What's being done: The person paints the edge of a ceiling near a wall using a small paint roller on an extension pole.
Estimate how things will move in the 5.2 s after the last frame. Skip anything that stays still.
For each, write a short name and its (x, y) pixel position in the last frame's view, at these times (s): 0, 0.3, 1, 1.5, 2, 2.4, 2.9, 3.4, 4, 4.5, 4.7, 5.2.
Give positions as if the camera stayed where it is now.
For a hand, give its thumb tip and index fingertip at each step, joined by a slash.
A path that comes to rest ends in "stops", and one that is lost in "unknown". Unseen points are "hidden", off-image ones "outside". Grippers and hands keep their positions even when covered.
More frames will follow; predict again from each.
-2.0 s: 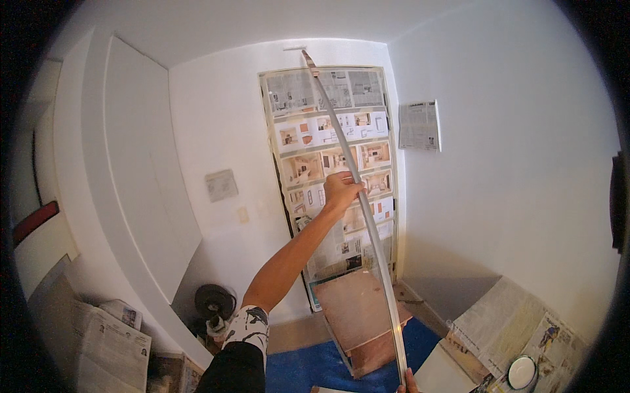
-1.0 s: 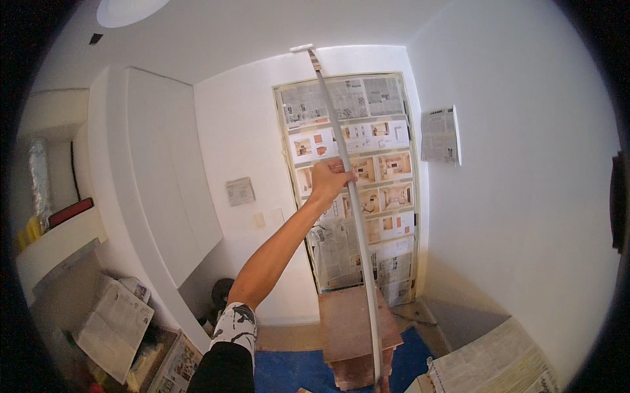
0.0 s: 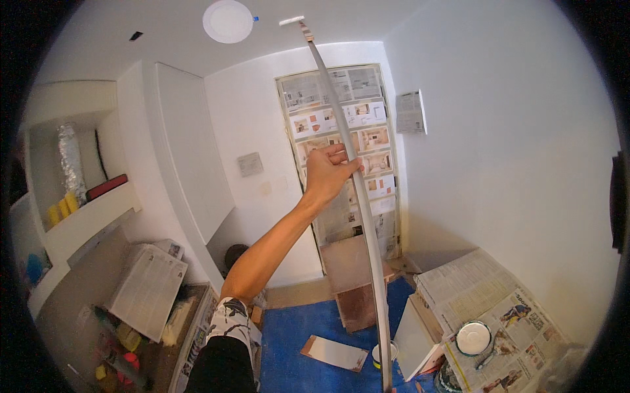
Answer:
small paint roller on a metal extension pole: (361, 192) (373, 216) (358, 205) (346, 172) (342, 159) (338, 161) (334, 164) (330, 161) (342, 172) (332, 206) (326, 219) (288, 269)
left hand: (361, 161)/(356, 150) (372, 176)/(362, 158) (354, 161)/(348, 154) (343, 151)/(339, 146) (339, 141)/(335, 138) (336, 147)/(332, 144) (331, 150)/(327, 147) (326, 142)/(323, 139) (339, 161)/(337, 153) (330, 218)/(326, 196) (322, 258)/(326, 242) (298, 340)/(303, 347)
right hand: outside/(393, 390) outside outside (372, 309)/(378, 294) (365, 272)/(370, 261) (365, 283)/(370, 272) (363, 284)/(366, 274) (355, 276)/(359, 262) (379, 352)/(386, 338) outside outside outside

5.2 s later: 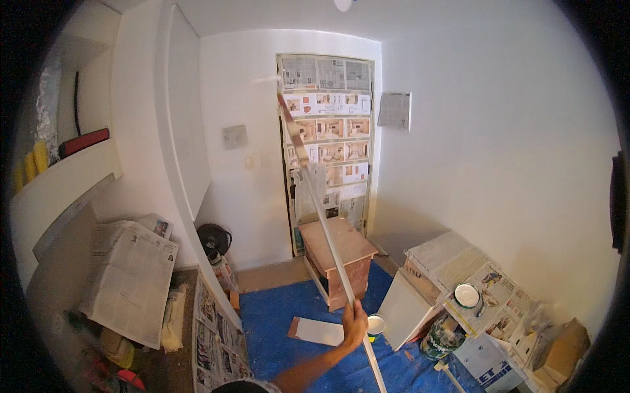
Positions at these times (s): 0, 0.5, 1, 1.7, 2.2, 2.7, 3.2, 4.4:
small paint roller on a metal extension pole: (329, 236) (320, 305) (335, 348) (356, 356) (350, 355) (354, 367) (355, 357) (351, 357)
left hand: (358, 301)/(361, 308) (344, 339)/(350, 345) (354, 364)/(350, 362) outside outside outside outside outside
right hand: outside outside outside (386, 392)/outside (371, 384)/(378, 388) outside outside/(379, 389) (375, 392)/(374, 387)

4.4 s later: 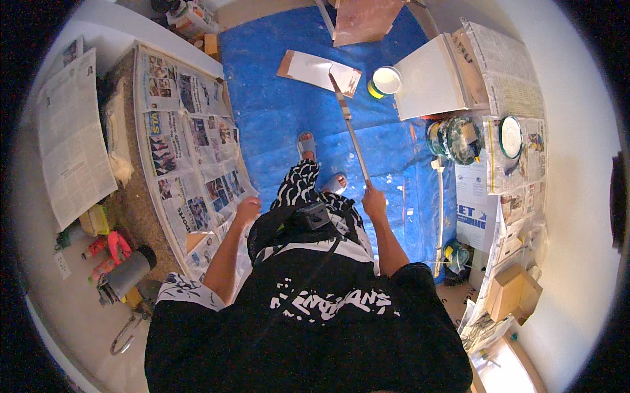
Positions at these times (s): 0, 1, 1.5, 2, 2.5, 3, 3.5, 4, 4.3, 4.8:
small paint roller on a metal extension pole: (350, 130) (352, 145) (385, 179) (408, 177) (392, 159) (391, 157) (397, 172) (370, 150) (354, 126) (362, 141)
left hand: (259, 206)/(261, 204) (259, 205)/(258, 204) (281, 190)/(279, 188) (280, 184)/(277, 179) (275, 155)/(272, 151) (269, 149)/(268, 146) (282, 160)/(281, 157) (265, 200)/(264, 199) (260, 226)/(259, 226) (261, 206)/(263, 205)
right hand: (366, 191)/(367, 180) (368, 208)/(368, 198) (383, 266)/(388, 254) (393, 257)/(399, 246) (376, 230)/(381, 220) (375, 228)/(379, 220) (379, 257)/(386, 247) (381, 222)/(383, 212) (374, 181)/(374, 172) (389, 204)/(389, 195)

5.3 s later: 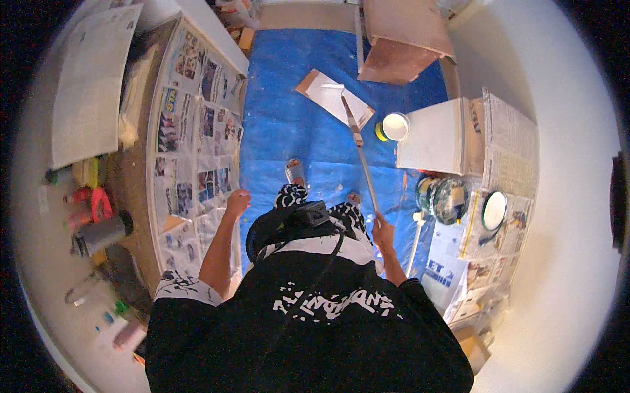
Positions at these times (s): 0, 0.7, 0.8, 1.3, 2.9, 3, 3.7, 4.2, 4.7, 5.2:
small paint roller on a metal extension pole: (362, 155) (387, 174) (387, 172) (391, 170) (383, 145) (383, 144) (390, 164) (394, 173) (405, 208) (414, 223)
left hand: (248, 195)/(248, 193) (294, 274)/(293, 274) (289, 272)/(289, 270) (299, 273)/(297, 270) (300, 276)/(297, 271) (299, 277)/(297, 272) (297, 271)/(295, 268) (295, 271)/(294, 268) (298, 228)/(297, 225) (284, 204)/(284, 202)
right hand: (375, 219)/(376, 212) (408, 230)/(408, 222) (407, 226)/(407, 216) (414, 224)/(413, 216) (409, 199)/(408, 192) (406, 193)/(405, 187) (414, 217)/(412, 209) (415, 226)/(413, 217) (414, 288)/(417, 278) (393, 306)/(399, 297)

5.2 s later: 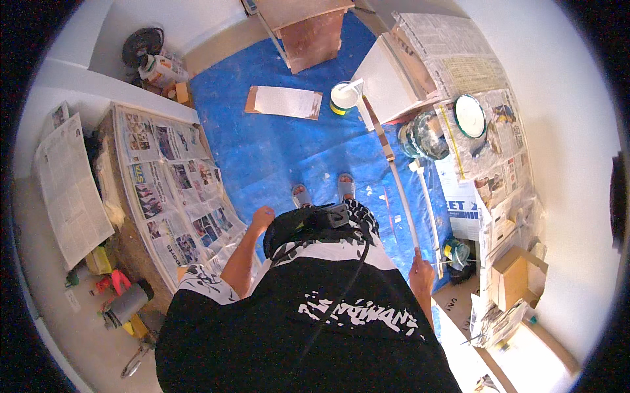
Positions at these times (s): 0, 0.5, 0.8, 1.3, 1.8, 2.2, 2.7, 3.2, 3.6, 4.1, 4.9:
small paint roller on a metal extension pole: (394, 170) (367, 172) (366, 169) (373, 186) (347, 166) (312, 139) (329, 158) (316, 135) (318, 142) (316, 134) (314, 130)
left hand: (273, 213)/(273, 212) (255, 224)/(254, 222) (253, 224)/(253, 223) (262, 224)/(261, 222) (263, 239)/(261, 238) (254, 252)/(252, 251) (259, 256)/(257, 253) (256, 254)/(255, 252) (258, 263)/(257, 261) (256, 255)/(255, 253) (255, 253)/(253, 251)
right hand: (415, 261)/(417, 248) (379, 242)/(381, 233) (380, 238)/(381, 230) (380, 266)/(383, 257) (378, 238)/(379, 230) (349, 186)/(348, 180) (367, 211)/(366, 204) (356, 183)/(354, 175) (358, 190)/(357, 183) (353, 181)/(353, 173) (353, 177)/(351, 168)

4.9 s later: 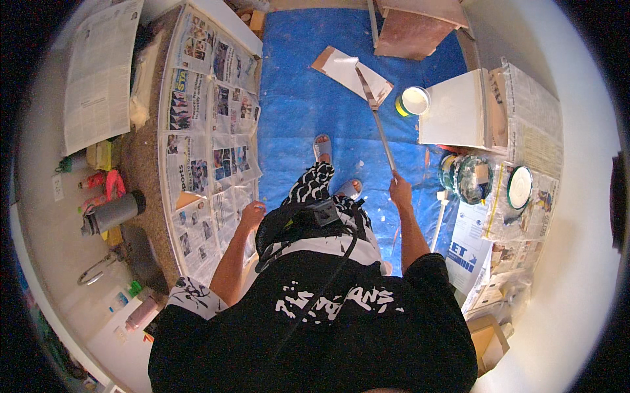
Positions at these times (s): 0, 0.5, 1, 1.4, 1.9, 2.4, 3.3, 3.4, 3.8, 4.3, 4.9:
small paint roller on a metal extension pole: (378, 120) (381, 153) (377, 132) (381, 164) (365, 121) outside hidden hidden hidden hidden hidden
left hand: (264, 209)/(264, 207) (265, 213)/(266, 209) (263, 214)/(262, 211) (266, 205)/(265, 203) (335, 120)/(333, 114) outside unknown
right hand: (393, 182)/(394, 173) (396, 223)/(398, 215) (389, 196)/(391, 188) (392, 239)/(395, 229) (391, 233)/(394, 224) (346, 169)/(366, 155) (372, 93)/(381, 81) (379, 73)/(387, 64) outside outside outside

